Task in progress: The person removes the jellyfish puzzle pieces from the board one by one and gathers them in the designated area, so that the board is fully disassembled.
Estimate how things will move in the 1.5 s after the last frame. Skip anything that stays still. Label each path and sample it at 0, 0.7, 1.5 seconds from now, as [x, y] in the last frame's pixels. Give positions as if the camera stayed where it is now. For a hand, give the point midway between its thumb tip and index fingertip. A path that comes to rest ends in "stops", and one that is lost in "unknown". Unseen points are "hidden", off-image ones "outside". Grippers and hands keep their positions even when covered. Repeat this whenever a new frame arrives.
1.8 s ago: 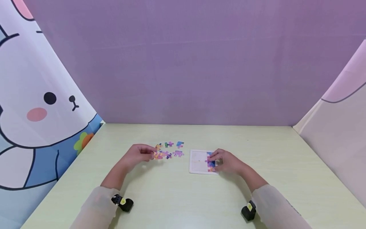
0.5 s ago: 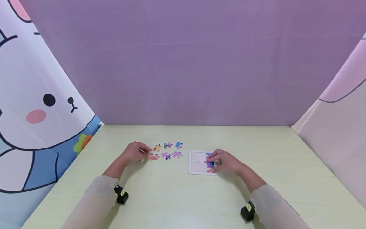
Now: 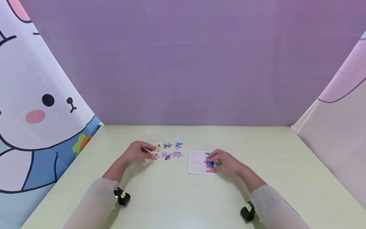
left hand: [153, 153] [165, 153] [179, 155]

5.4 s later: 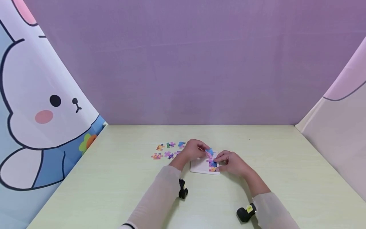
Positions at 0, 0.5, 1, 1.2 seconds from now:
blue and pink corner puzzle piece: [210, 153] [205, 151] [201, 150] [200, 150]
left hand: [207, 153] [204, 150] [200, 149] [199, 149]

